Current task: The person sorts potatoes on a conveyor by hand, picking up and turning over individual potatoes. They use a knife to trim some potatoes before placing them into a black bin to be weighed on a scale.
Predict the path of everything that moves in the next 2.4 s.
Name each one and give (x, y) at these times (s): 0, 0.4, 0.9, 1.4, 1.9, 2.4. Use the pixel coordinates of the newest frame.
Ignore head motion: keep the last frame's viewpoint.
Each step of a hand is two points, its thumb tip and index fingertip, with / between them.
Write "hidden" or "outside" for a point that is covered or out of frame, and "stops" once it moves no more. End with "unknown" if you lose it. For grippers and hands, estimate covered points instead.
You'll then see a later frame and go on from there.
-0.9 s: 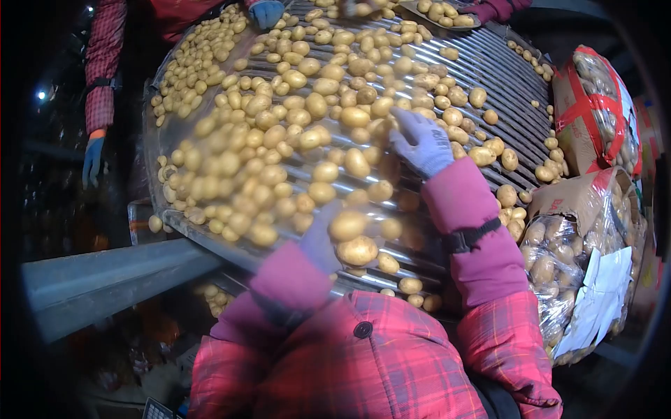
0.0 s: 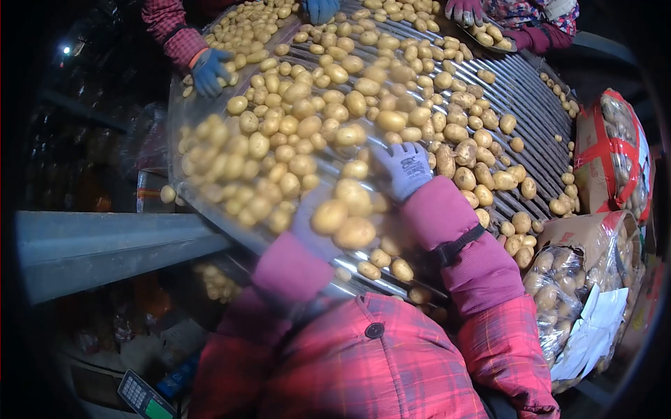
handful of large yellow potatoes: (346, 216) (339, 213) (340, 214) (265, 238) (304, 226) (247, 300)
yellow potato: hidden hidden hidden hidden (385, 179) (330, 243)
left hand: (328, 200)/(352, 191) (346, 217)/(360, 183) (301, 186)/(330, 176) (267, 246)/(273, 227) (309, 255)/(325, 228) (262, 317)/(277, 287)
right hand: (383, 179)/(375, 149) (375, 188)/(373, 164) (381, 142)/(373, 120) (383, 125)/(386, 104) (399, 164)/(368, 161) (325, 258)/(326, 221)

